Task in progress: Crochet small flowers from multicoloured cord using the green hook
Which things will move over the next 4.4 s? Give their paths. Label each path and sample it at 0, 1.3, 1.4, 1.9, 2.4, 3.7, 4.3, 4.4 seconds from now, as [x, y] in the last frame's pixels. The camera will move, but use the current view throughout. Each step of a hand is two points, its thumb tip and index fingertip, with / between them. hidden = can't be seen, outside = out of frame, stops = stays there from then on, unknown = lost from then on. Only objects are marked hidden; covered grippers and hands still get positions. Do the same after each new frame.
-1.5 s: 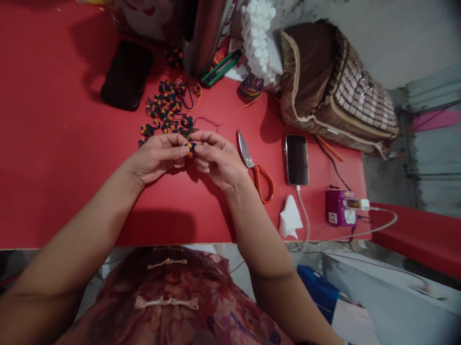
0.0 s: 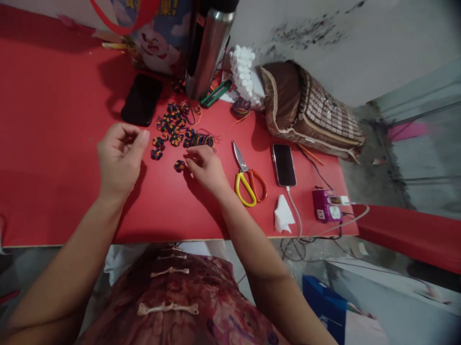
small crocheted flower: [179, 166] [181, 164] [180, 164] [174, 156] [174, 156] [172, 151] stops
right hand: [187, 159]/[185, 155] [197, 163]/[190, 159] [199, 162]/[192, 159] [203, 159]/[198, 155] [221, 152]/[217, 145] [234, 259]/[235, 260] [240, 178]/[234, 173] [222, 164]/[220, 159]

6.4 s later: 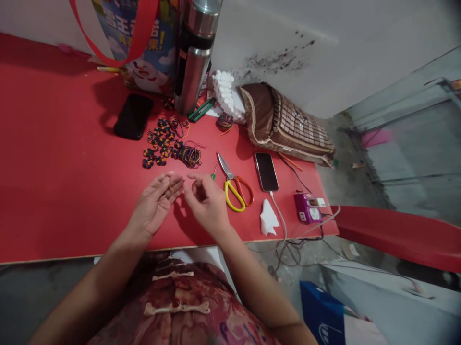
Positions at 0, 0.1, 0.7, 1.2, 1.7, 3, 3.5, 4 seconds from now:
bundle of multicoloured cord: [190, 156] [190, 156] [190, 156] [190, 155] [190, 151] [203, 169] [193, 169] [186, 156]
left hand: [172, 179]/[171, 174] [176, 179]/[175, 171] [173, 165]/[173, 165] [182, 170]/[182, 162] [183, 169]/[181, 158] [196, 173]/[205, 172] [192, 168]/[196, 160] [189, 160]/[183, 156]
right hand: [184, 185]/[183, 177] [178, 191]/[179, 183] [267, 270]/[259, 261] [194, 159]/[194, 159] [196, 144]/[197, 147] [212, 163]/[217, 166] [216, 157]/[218, 160] [216, 158]/[219, 155]

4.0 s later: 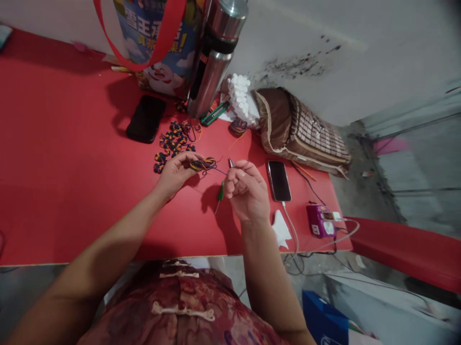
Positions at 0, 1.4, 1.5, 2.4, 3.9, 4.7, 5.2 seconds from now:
bundle of multicoloured cord: [201, 165] [186, 157] [185, 158] [174, 148] [189, 168] [190, 168] [180, 171]
left hand: [203, 168]/[197, 164] [186, 160]/[183, 157] [188, 160]/[187, 157] [178, 150]/[179, 146] [193, 153]/[187, 158] [182, 155]/[191, 144] [185, 163]/[193, 146]
right hand: [235, 171]/[237, 167] [251, 178]/[246, 179] [255, 177]/[250, 179] [237, 184]/[235, 184] [211, 185]/[213, 174] [215, 161]/[216, 165] [265, 91]/[268, 100]

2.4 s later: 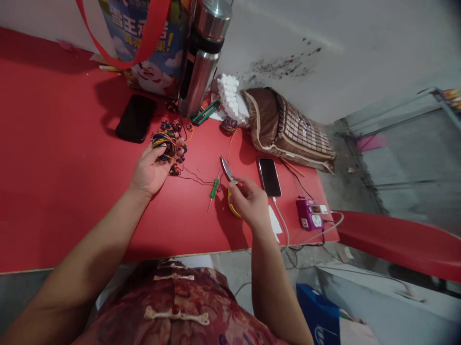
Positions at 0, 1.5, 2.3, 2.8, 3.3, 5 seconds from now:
bundle of multicoloured cord: [164, 146] [180, 165] [181, 165] [171, 169] [167, 166] [163, 164]
left hand: [168, 148]/[169, 144] [184, 151]/[179, 156] [173, 153]/[182, 142] [176, 161]/[184, 144] [165, 149]/[172, 133] [167, 153]/[170, 131]
right hand: [228, 181]/[227, 181] [203, 182]/[204, 172] [205, 158]/[207, 161] [250, 87]/[253, 97] [223, 150]/[217, 124] [222, 126]/[221, 121]

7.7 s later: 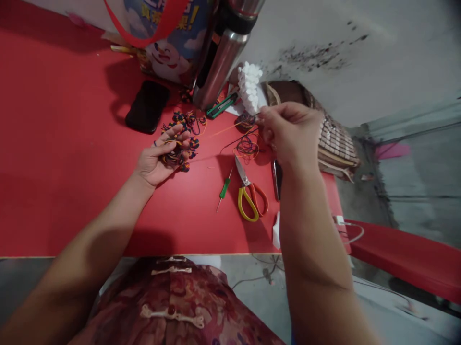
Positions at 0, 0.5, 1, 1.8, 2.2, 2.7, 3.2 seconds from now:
right hand: [262, 106]/[264, 122] [183, 162]/[186, 150] [185, 166]/[185, 134] [281, 93]/[284, 109] [279, 112]/[259, 102] [244, 114]/[249, 131] [252, 111]/[252, 105]

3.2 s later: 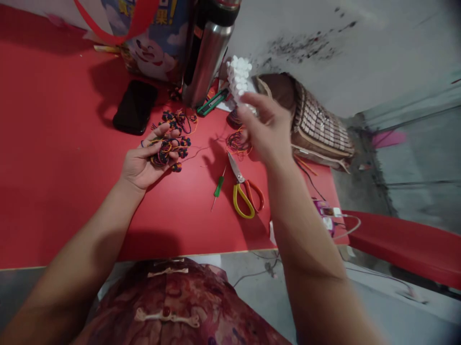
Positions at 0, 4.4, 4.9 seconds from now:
bundle of multicoloured cord: [164, 152] [155, 148] [155, 149]
left hand: [164, 144]/[165, 126] [156, 136]/[153, 118] [157, 134]/[155, 119]
right hand: [238, 105]/[238, 99] [271, 94]/[273, 115] [173, 163]/[178, 150]

